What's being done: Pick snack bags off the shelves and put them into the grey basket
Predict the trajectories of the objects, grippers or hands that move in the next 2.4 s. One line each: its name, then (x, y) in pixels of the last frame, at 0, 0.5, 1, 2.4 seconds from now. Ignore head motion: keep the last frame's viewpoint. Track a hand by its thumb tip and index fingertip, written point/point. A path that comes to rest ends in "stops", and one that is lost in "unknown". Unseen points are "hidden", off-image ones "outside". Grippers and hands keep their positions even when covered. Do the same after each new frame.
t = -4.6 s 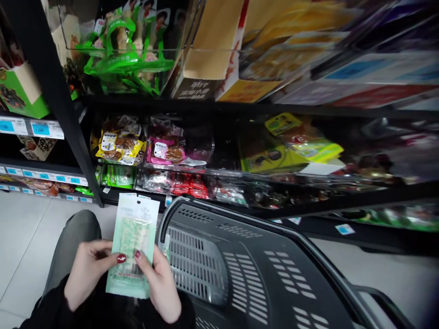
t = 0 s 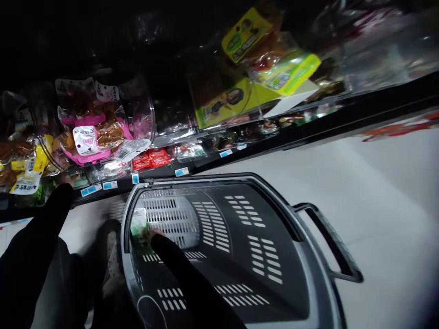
green bamboo shoot snack bag: hidden (141, 237) (137, 248) hidden
green bamboo shoot snack bag: hidden hidden (67, 197) outside

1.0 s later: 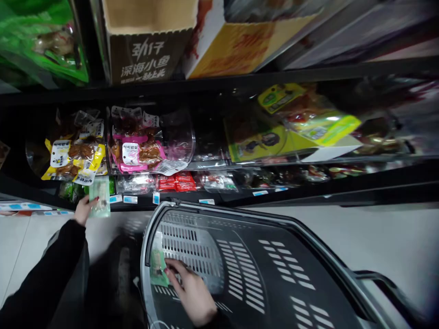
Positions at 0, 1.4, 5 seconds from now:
green bamboo shoot snack bag: (100, 196) (103, 280) (159, 267)
left hand: (100, 195)/(99, 194) outside/(62, 318) (98, 193)/(98, 197)
right hand: (168, 266)/(162, 262) outside (170, 262)/(164, 254)

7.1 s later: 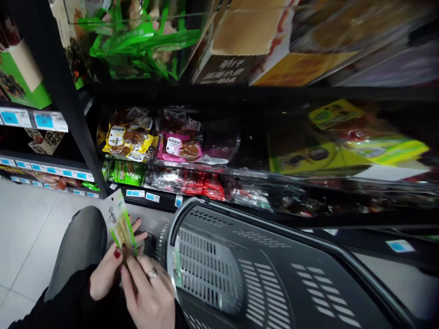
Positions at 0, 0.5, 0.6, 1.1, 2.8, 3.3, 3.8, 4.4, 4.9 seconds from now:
green bamboo shoot snack bag: (121, 225) (124, 243) (125, 244) (132, 249) hidden hidden (181, 252) stops
green bamboo shoot snack bag: hidden hidden hidden hidden hidden hidden (137, 196) (158, 248) (143, 294)
left hand: (123, 243)/(135, 220) (119, 231)/(138, 230) (119, 231)/(142, 232) (128, 236)/(129, 213) unknown
right hand: (130, 263)/(124, 248) (146, 256)/(144, 245) (145, 258)/(140, 248) (136, 258)/(134, 241) unknown

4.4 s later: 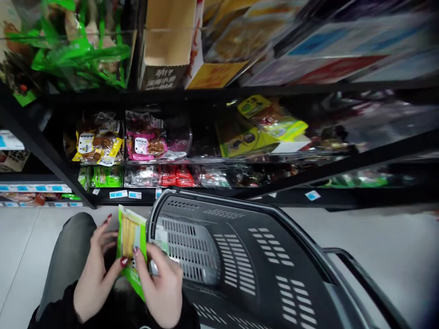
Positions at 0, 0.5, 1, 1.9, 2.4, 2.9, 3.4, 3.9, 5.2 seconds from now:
green bamboo shoot snack bag: (132, 249) (120, 299) (124, 286) (101, 238) (117, 208) (94, 246) (63, 249) (51, 245) (86, 235)
grey shopping basket: (235, 260) (235, 260) (235, 260) (235, 260) (235, 260) (216, 259) (202, 250) (212, 244) (218, 254)
left hand: (119, 255)/(113, 227) (118, 284)/(124, 250) (119, 289)/(129, 264) (107, 216)/(95, 229) (121, 198)/(112, 207) (111, 233)/(103, 237) (77, 241)/(76, 240) (63, 223)/(63, 230) (82, 242)/(91, 226)
right hand: (137, 249)/(133, 251) (136, 241)/(140, 228) (133, 233)/(138, 236) unknown

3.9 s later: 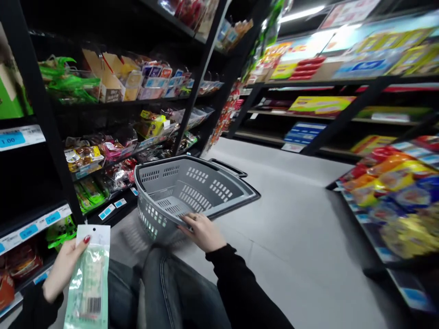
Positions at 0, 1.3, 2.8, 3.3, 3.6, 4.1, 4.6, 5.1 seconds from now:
green bamboo shoot snack bag: (89, 281) (120, 235) hidden hidden hidden hidden hidden hidden
green bamboo shoot snack bag: hidden hidden hidden hidden (96, 193) (115, 242) stops
left hand: (91, 237)/(91, 253) (122, 240)/(116, 231) (102, 193)/(93, 191) (99, 190)/(95, 189) (99, 189)/(99, 191) (106, 240)/(103, 241) (105, 242)/(107, 235) (107, 239)/(111, 229)
right hand: (180, 223)/(180, 220) (128, 251)/(121, 246) unknown

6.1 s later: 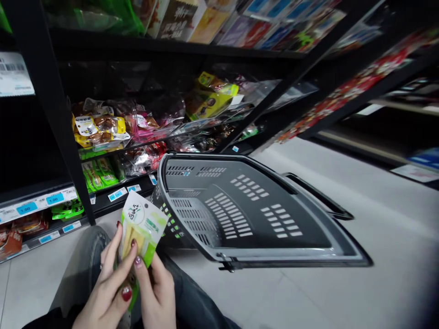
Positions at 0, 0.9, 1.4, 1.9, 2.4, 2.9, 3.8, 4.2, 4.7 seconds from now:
green bamboo shoot snack bag: (139, 239) (205, 207) (182, 212) (179, 213) hidden hidden hidden hidden hidden
green bamboo shoot snack bag: hidden hidden hidden (101, 173) (127, 189) (141, 262) (125, 255) stops
left hand: (128, 281)/(136, 244) (134, 216)/(136, 214) (112, 174)/(99, 172) (104, 173)/(99, 174) (119, 188)/(119, 191) (119, 257)/(111, 236) (117, 253)/(125, 241) (118, 249)/(125, 238) (119, 250)/(125, 239)
right hand: (135, 258)/(129, 240) (215, 208)/(207, 208) (179, 194)/(183, 203) (181, 177)/(177, 183) (175, 208)/(170, 210) (144, 266)/(141, 270) (138, 259)/(142, 253) stops

